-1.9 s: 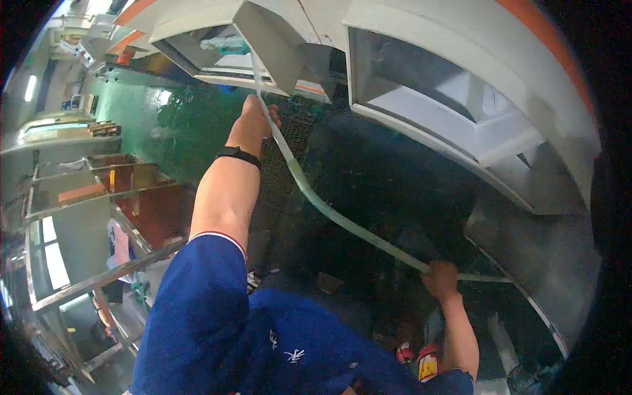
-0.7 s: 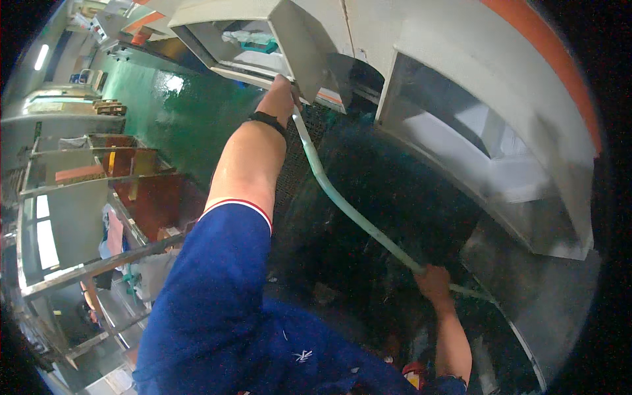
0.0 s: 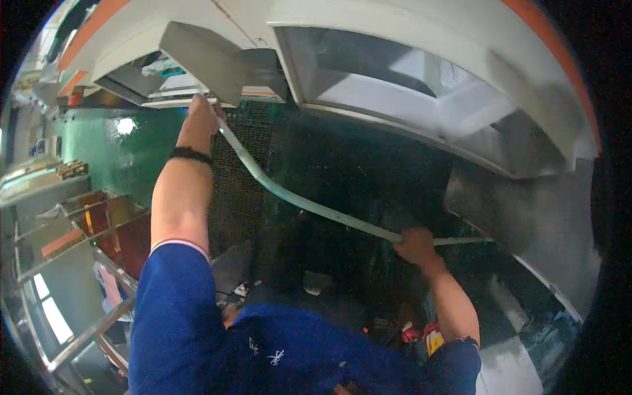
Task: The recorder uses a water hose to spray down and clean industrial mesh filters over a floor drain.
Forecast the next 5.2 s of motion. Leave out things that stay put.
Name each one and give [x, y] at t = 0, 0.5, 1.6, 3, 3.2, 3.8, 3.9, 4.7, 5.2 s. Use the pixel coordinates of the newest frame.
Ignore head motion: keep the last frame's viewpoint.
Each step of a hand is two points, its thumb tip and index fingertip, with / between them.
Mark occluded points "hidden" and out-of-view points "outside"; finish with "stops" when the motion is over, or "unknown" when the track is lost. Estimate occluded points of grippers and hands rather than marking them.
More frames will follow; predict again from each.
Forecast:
pale green water hose: [308, 205] [357, 271] [394, 200] [396, 292] [445, 255] [456, 236] [456, 236] [459, 227] [443, 252]
left hand: [202, 93]/[214, 96] [322, 110]/[330, 119] [387, 90]/[398, 106] [450, 235]/[448, 241] [485, 162]/[484, 175] [493, 162]/[491, 162] [497, 164]/[494, 165] [490, 150]/[488, 146] [501, 194]/[496, 188]
right hand: [394, 245]/[407, 242] [445, 283]/[449, 280] [437, 241]/[443, 246] [428, 296]/[432, 299] [449, 283]/[449, 291] [452, 267]/[452, 273] [450, 266]/[449, 273] [450, 261]/[452, 268] [439, 276]/[441, 279]

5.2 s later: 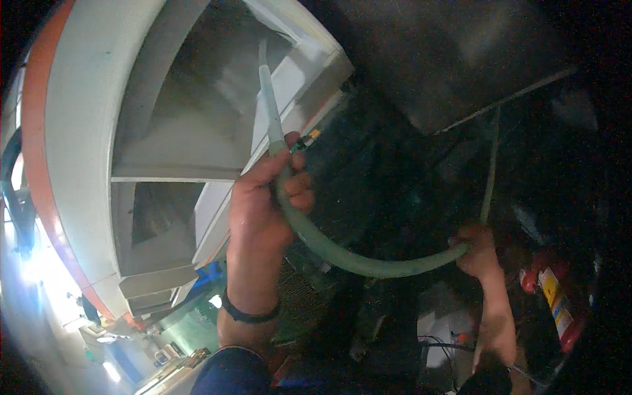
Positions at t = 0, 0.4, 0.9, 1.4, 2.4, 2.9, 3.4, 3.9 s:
pale green water hose: [360, 266] [363, 286] [365, 289] [339, 268] [329, 223] [335, 205] [350, 212] [356, 259]
left hand: [273, 154]/[296, 136] [298, 217]/[306, 208] [282, 236]/[298, 234] [280, 242]/[281, 242] outside outside outside outside
right hand: [456, 242]/[464, 242] [408, 296]/[416, 284] [406, 337]/[426, 331] [377, 298]/[396, 286] [339, 218]/[358, 215] [351, 199]/[366, 191] [368, 211]/[379, 199] [369, 259]/[387, 247]

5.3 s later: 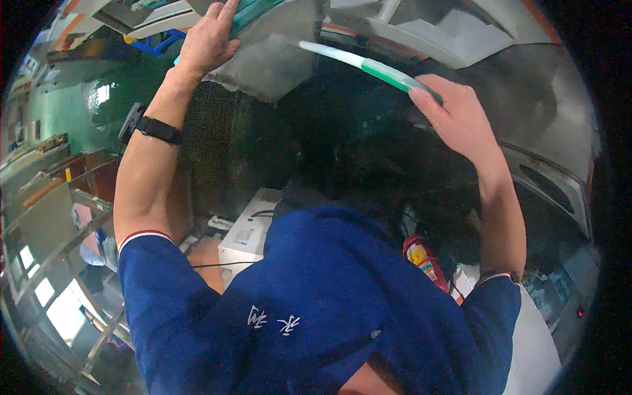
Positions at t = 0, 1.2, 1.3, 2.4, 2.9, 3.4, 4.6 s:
pale green water hose: [380, 70] [318, 47] [320, 47] [388, 41] [340, 73] [318, 88] [354, 59]
mesh filter with teal handle: [272, 54] [269, 49] [270, 49] [265, 43] [272, 40] [268, 45] [260, 49]
left hand: [230, 38]/outside [227, 25]/outside [230, 24]/outside [222, 23]/outside [226, 20]/outside [230, 21]/outside [220, 24]/outside
right hand: [416, 91]/[419, 88] [337, 59]/[342, 56] [335, 58]/[341, 56] [420, 79]/[421, 71] [369, 99]/[371, 94] [340, 102]/[351, 104] [378, 71]/[382, 74]

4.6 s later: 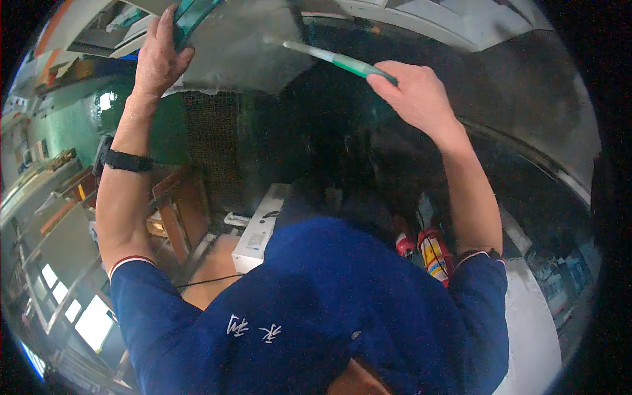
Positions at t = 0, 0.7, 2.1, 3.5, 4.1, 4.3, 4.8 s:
pale green water hose: [346, 62] [296, 60] [334, 68] [405, 121] [359, 140] [363, 125] [330, 141]
mesh filter with teal handle: [247, 51] [251, 47] [272, 53] [264, 64] [263, 60] [245, 62] [153, 176]
left hand: [189, 43]/[177, 3] [194, 40]/outside [229, 42]/outside [223, 54]/[233, 3] [209, 63]/[211, 14] [181, 76]/[165, 25] [80, 355]/[62, 350]
right hand: [375, 76]/[382, 77] [307, 64]/[317, 66] [351, 79]/[359, 79] [431, 130]/[437, 133] [378, 147]/[384, 148] [381, 138]/[385, 141] [349, 152]/[355, 155]

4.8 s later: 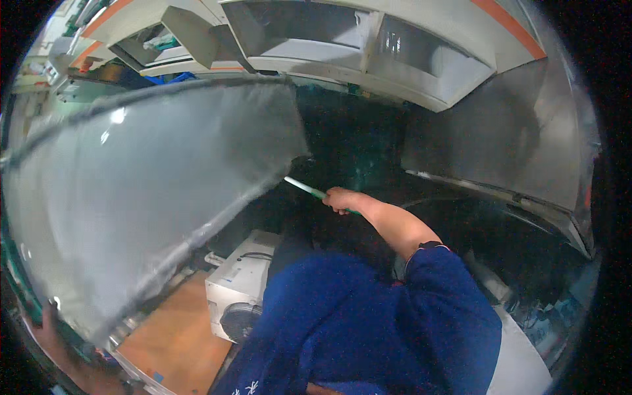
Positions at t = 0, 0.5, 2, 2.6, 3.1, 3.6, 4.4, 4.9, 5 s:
pale green water hose: [311, 191] [321, 149] [398, 174] [394, 191] [381, 178] [341, 158] [357, 163] [354, 149] [357, 163]
mesh filter with teal handle: [158, 188] [218, 203] [294, 102] [323, 48] [322, 30] stops
clear cover panel with green handle: hidden hidden hidden hidden hidden hidden [307, 94] [306, 122] [311, 125]
left hand: [46, 301]/[29, 291] [163, 348]/[156, 338] [295, 173]/[292, 181] [318, 70]/[319, 73] [322, 39]/[323, 47] [298, 124]/[295, 125] [305, 100]/[306, 97] [308, 120]/[307, 120] [313, 123]/[312, 123]
right hand: [326, 202]/[332, 205] [332, 161]/[336, 166] [398, 179]/[397, 182] [399, 219]/[396, 220] [387, 207]/[388, 206] [346, 180]/[349, 180] [356, 185]/[360, 185] [373, 169]/[373, 175] [372, 179]/[372, 187]

